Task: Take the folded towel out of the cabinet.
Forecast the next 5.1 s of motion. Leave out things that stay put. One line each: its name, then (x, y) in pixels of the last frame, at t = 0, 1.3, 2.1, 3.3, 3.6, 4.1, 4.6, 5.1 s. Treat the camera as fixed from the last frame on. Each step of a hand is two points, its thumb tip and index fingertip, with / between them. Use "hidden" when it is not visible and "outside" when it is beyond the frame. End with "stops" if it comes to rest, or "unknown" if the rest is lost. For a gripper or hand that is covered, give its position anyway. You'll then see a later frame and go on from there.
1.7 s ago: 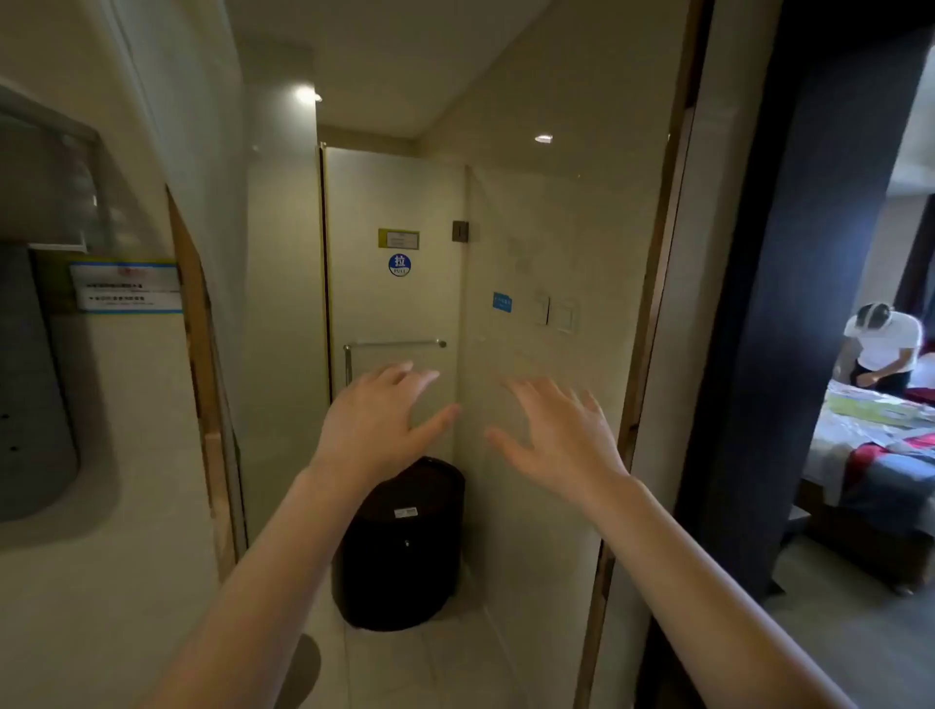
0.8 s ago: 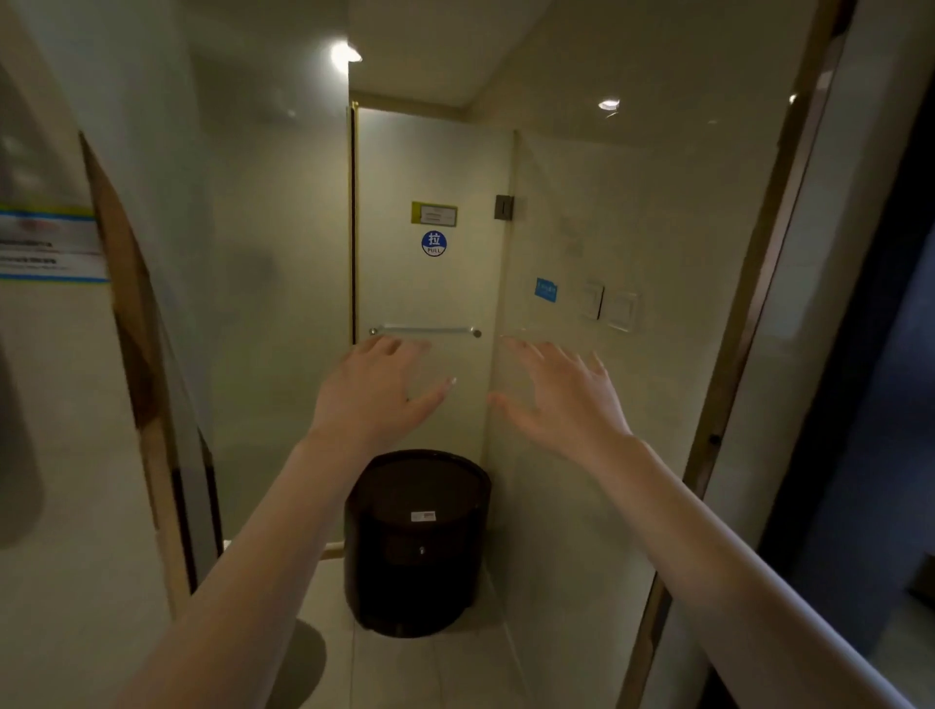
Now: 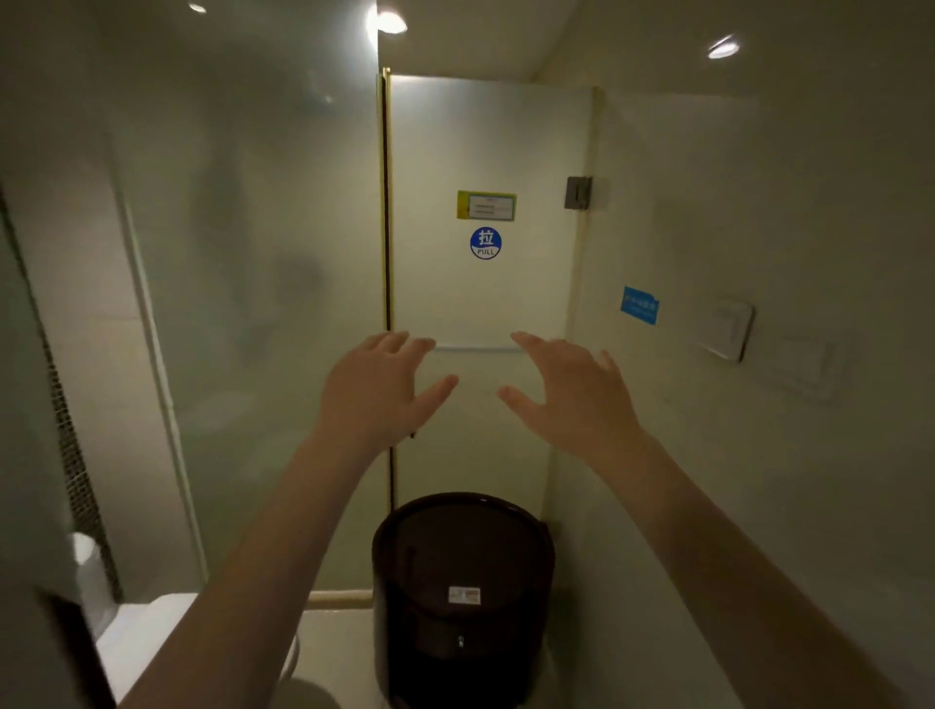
dark curved wooden drawer: (462, 639) (462, 639) (462, 639) (456, 643) (460, 664) (460, 694) (460, 701) (460, 701)
left hand: (456, 375)/(432, 341) (438, 434)/(431, 419) (440, 600)/(435, 582) (434, 607)/(433, 592) (434, 606)/(434, 592) (434, 609)/(434, 592) (433, 614)/(427, 622) (456, 648)/(439, 651)
right hand: (499, 385)/(516, 328) (462, 442)/(473, 417) (463, 606)/(474, 582) (460, 642)/(461, 653) (458, 662)/(460, 681) (457, 693)/outside (487, 645)/(488, 650) (480, 659)/(497, 646)

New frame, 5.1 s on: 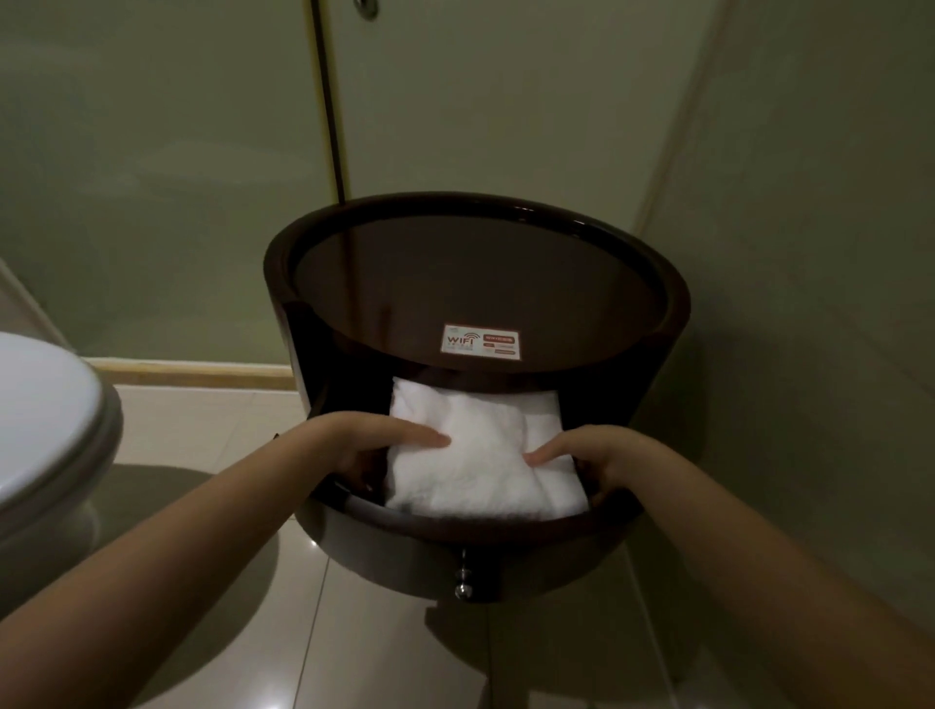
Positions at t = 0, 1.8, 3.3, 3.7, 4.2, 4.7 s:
dark curved wooden drawer: (466, 563) (466, 563) (466, 563) (461, 567) (463, 486) (464, 441)
white hand towel: (479, 453) (482, 277) (489, 264) stops
folded white towels: hidden (496, 396) (489, 340) stops
left hand: (458, 446)/(418, 450) (404, 242)/(418, 283) (381, 330)/(384, 336) (385, 340)/(382, 338) (386, 344)/(385, 315) (392, 347)/(386, 311)
right hand: (516, 472)/(547, 447) (580, 324)/(552, 355) (490, 417)/(529, 344) (437, 533)/(452, 420) (452, 487)/(482, 389) (463, 444)/(486, 380)

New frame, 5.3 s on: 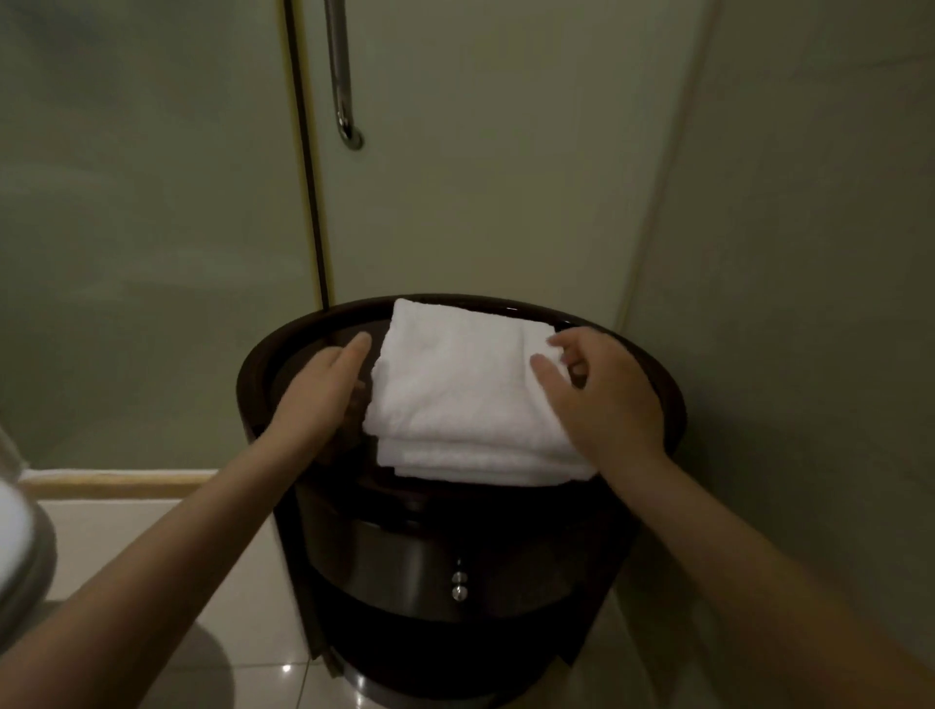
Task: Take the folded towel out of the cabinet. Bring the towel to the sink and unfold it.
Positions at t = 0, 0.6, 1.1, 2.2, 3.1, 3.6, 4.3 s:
white hand towel: (470, 380) (475, 380) (467, 348) hidden hidden hidden hidden
left hand: (365, 326)/(370, 360) (437, 353)/(432, 367) (419, 319)/(415, 333) unknown
right hand: (534, 347)/(547, 342) (515, 378)/(514, 382) (515, 342)/(504, 355) unknown

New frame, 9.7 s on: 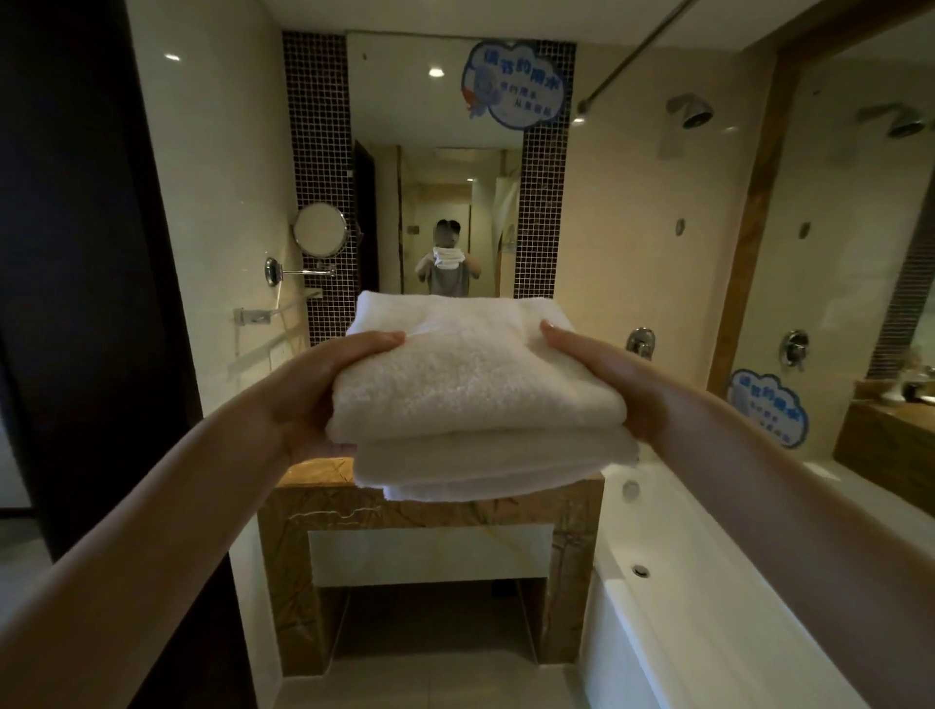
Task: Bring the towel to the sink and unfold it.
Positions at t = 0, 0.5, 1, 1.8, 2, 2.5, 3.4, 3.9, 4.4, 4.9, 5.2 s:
white hand towel: (473, 368) (433, 331) (434, 310) (479, 292) (477, 293) (469, 281) (483, 281) (484, 282) (507, 313) (525, 366) (528, 395)
folded white towels: (489, 462) (442, 398) (439, 363) (485, 331) (483, 328) (473, 312) (486, 305) (487, 307) (508, 342) (521, 393) (524, 420)
left hand: (406, 341)/(423, 353) (385, 307)/(396, 323) (394, 287)/(407, 301) (454, 278)/(455, 290) (454, 278)/(455, 291) (448, 268)/(452, 277) (467, 270)/(469, 276) (467, 271)/(471, 278) (492, 304)/(495, 309) (509, 358)/(510, 364) (513, 387)/(512, 395)
right hand: (541, 324)/(526, 359) (483, 304)/(469, 333) (473, 289)/(460, 310) (507, 279)/(497, 297) (503, 279)/(495, 297) (493, 269)/(485, 284) (501, 270)/(493, 281) (500, 273)/(493, 285) (523, 308)/(520, 318) (540, 365)/(539, 372) (542, 393)/(541, 398)

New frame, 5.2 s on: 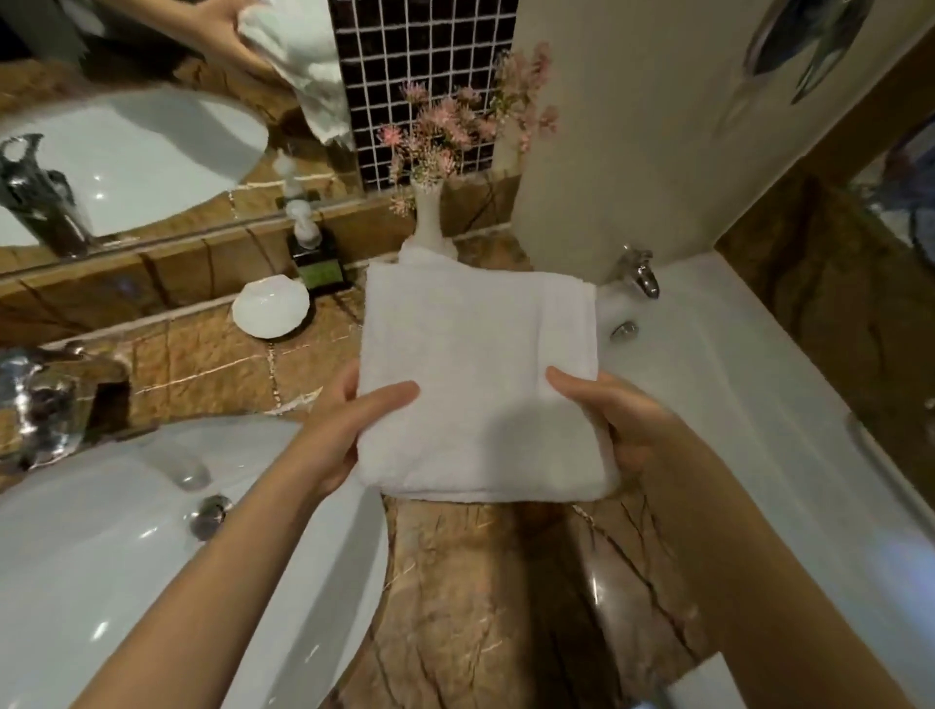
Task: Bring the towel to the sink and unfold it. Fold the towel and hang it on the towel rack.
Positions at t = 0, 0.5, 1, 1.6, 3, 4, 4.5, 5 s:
white hand towel: (482, 380) (479, 382) (485, 380) (492, 340) outside outside outside outside
folded white towels: (482, 497) hidden hidden hidden (484, 406) stops
left hand: (417, 392)/(405, 354) (437, 393)/(417, 362) (457, 350)/(439, 264) (484, 305)/(484, 274) outside outside outside outside
right hand: (544, 372)/(530, 364) (525, 380)/(521, 370) (521, 377)/(543, 363) (510, 390)/(513, 340) (343, 695)/(347, 703) outside/(363, 695) (415, 703)/(376, 686) (410, 703)/outside

